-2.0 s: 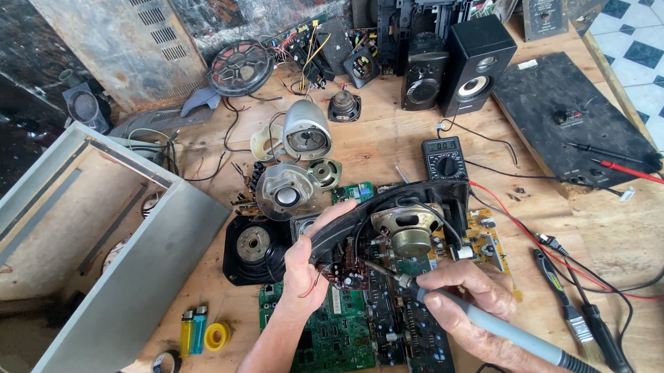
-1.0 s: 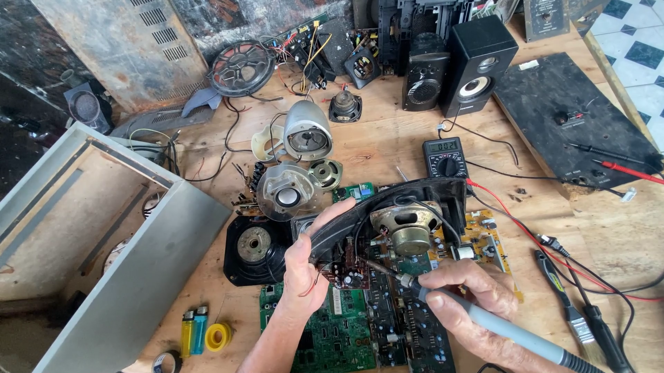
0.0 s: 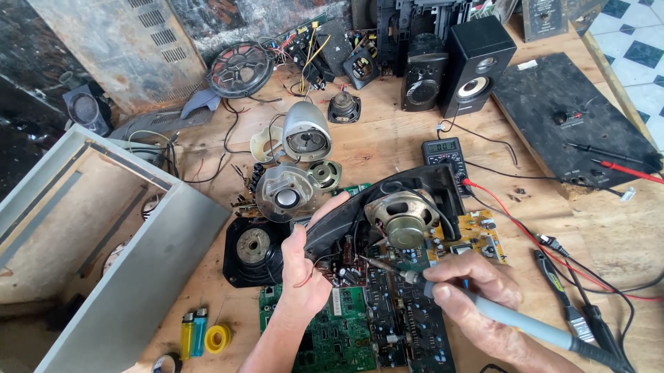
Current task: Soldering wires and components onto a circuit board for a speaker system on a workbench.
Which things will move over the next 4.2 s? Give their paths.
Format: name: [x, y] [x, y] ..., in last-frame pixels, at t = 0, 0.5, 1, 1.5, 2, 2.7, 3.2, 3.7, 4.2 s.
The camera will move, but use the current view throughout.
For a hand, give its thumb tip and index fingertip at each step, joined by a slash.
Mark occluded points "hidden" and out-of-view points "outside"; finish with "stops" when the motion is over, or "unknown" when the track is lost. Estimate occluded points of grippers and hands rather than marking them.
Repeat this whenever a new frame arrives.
black speaker panel with driver and circuit board: [378, 212] [382, 215] [377, 216] [366, 212] [373, 212] [381, 216] [371, 210] [364, 205] [380, 219]
gray soldering iron: [488, 309] [488, 312] [497, 304] [493, 300] [491, 296] [481, 295] [485, 299] [495, 302] [493, 305]
left hand: [299, 225]/[346, 196] [301, 217]/[349, 193] [306, 213]/[347, 194] [299, 214]/[337, 196] [302, 217]/[344, 197] [307, 213]/[352, 198] [292, 213]/[338, 189] [293, 221]/[334, 189] [304, 243]/[349, 211]
right hand: [440, 287]/[433, 277] [436, 290]/[430, 279] [448, 282]/[441, 271] [449, 280]/[442, 269] [445, 278]/[436, 268] [439, 281]/[430, 271] [442, 285]/[435, 275] [455, 290]/[446, 278] [446, 294]/[437, 283]

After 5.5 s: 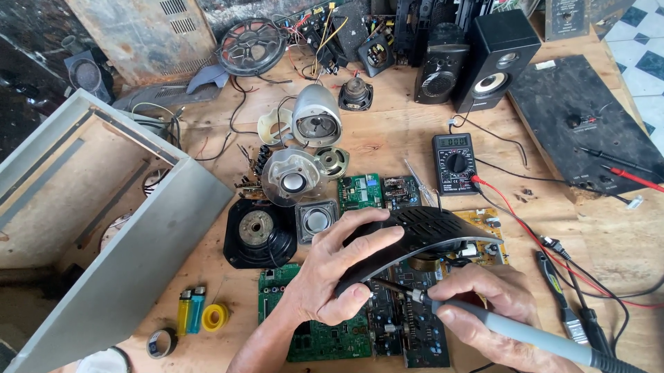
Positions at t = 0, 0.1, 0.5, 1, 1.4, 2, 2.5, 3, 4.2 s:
black speaker panel with driver and circuit board: [410, 238] [410, 239] [411, 243] [412, 242] [378, 208] [357, 186] [362, 185] [352, 188] [399, 222]
gray soldering iron: [493, 322] [490, 324] [486, 326] [487, 329] [473, 345] [427, 345] [433, 338] [483, 321] [561, 329]
left hand: [363, 286]/[396, 233] [365, 286]/[397, 234] [369, 286]/[400, 233] [374, 282]/[402, 232] [344, 252]/[367, 201] [339, 244]/[334, 186] [339, 244]/[336, 187] [310, 219]/[323, 179] [312, 214]/[365, 184]
right hand: [444, 313]/[436, 298] [439, 313]/[433, 300] [429, 312]/[425, 299] [432, 317]/[427, 298] [433, 337]/[431, 314] [402, 332]/[406, 312] [403, 322]/[408, 303] [430, 325]/[432, 297] [546, 352]/[530, 299]

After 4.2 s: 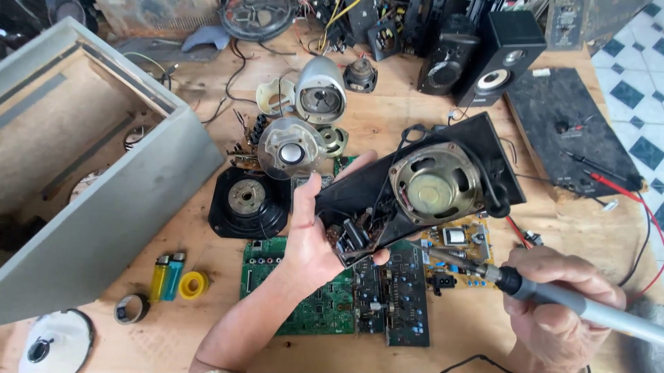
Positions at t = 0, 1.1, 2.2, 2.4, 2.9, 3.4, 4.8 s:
black speaker panel with driver and circuit board: [407, 193] [393, 185] [418, 179] [414, 182] [401, 178] [412, 183] [408, 184]
gray soldering iron: [560, 298] [568, 350] [547, 280] [550, 263] [525, 223] stops
left hand: [320, 175]/[374, 154] [307, 164]/[363, 159] [334, 149]/[387, 151] [328, 153]/[383, 153] [322, 145]/[380, 148] [344, 150]/[401, 153] [336, 158]/[391, 157]
right hand: [546, 318]/[529, 273] [535, 361]/[531, 345] [519, 284]/[524, 250] [532, 271]/[520, 233] [504, 224]/[484, 201] [496, 212]/[472, 197] [481, 206]/[470, 200]

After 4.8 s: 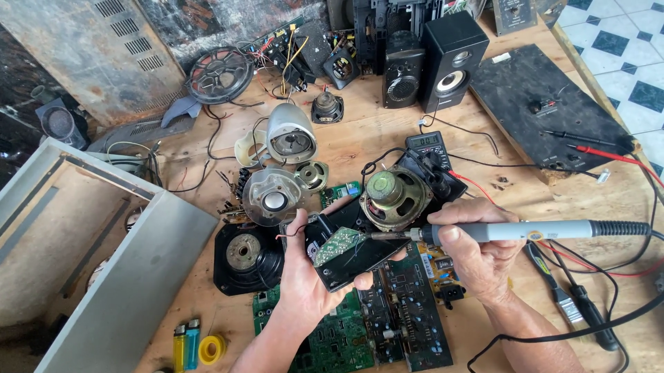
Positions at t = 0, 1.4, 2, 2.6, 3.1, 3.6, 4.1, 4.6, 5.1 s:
gray soldering iron: [496, 232] [486, 230] [483, 238] [477, 234] [475, 232] [473, 230] stops
left hand: [303, 208]/[355, 193] [302, 208]/[354, 194] [306, 208]/[351, 200] [307, 209]/[354, 201] [307, 208]/[354, 201] [311, 209]/[354, 204] [315, 210]/[358, 204] stops
right hand: [447, 225]/[438, 219] [435, 226]/[425, 220] [431, 236]/[423, 228] [424, 233]/[417, 225] [426, 231]/[417, 226] [425, 229]/[417, 223] [420, 234]/[411, 227] stops

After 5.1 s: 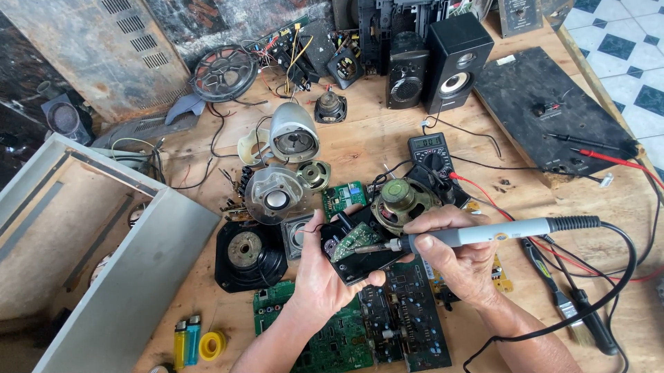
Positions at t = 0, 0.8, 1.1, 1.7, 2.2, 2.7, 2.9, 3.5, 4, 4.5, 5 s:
gray soldering iron: [472, 235] [473, 234] [475, 234] [475, 232] [475, 236] [476, 240] [486, 234] [465, 233] [465, 234] [464, 237] [459, 235]
left hand: [321, 210]/[362, 209] [323, 209]/[363, 209] [325, 209]/[365, 210] [328, 209]/[366, 211] [327, 209]/[366, 210] [326, 209]/[366, 208] [324, 209]/[366, 207] [325, 209]/[366, 207] [323, 209]/[363, 205] [321, 207]/[358, 197] [321, 206]/[358, 194]
right hand: [421, 236]/[413, 229] [426, 232]/[417, 227] [428, 234]/[418, 227] [430, 232]/[419, 226] [426, 236]/[418, 228] [428, 237]/[421, 230] [442, 233]/[432, 226] [420, 234]/[411, 228] [421, 235]/[412, 228] [415, 235]/[406, 235] [413, 234]/[405, 234]

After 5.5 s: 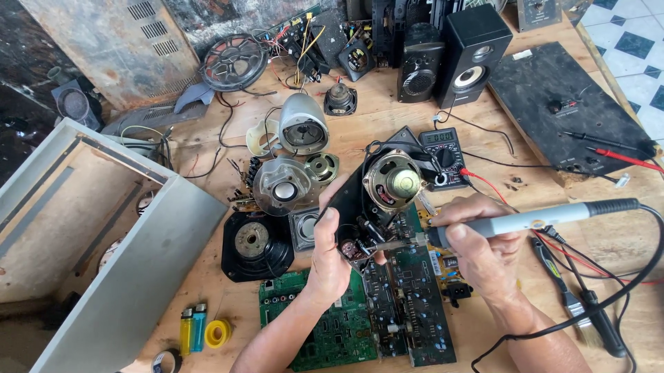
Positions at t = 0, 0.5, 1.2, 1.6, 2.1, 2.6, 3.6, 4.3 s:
black speaker panel with driver and circuit board: [373, 195] [368, 187] [374, 188] [389, 199] [390, 200] [393, 207] [396, 205] [387, 201]
gray soldering iron: [493, 226] [481, 220] [505, 221] [519, 222] [502, 243] [510, 249] [497, 243] [509, 235]
left hand: [331, 209]/[347, 178] [329, 213]/[338, 170] [333, 220]/[342, 170] [344, 229]/[356, 185] [340, 242]/[360, 194] [348, 252]/[368, 204] [352, 251]/[373, 203] [340, 226]/[359, 187]
right hand: [456, 224]/[442, 220] [443, 221]/[428, 221] [462, 222]/[450, 219] [471, 213]/[462, 210] [444, 236]/[436, 226] [445, 241]/[437, 230] [434, 237]/[427, 224] [448, 226]/[440, 216]

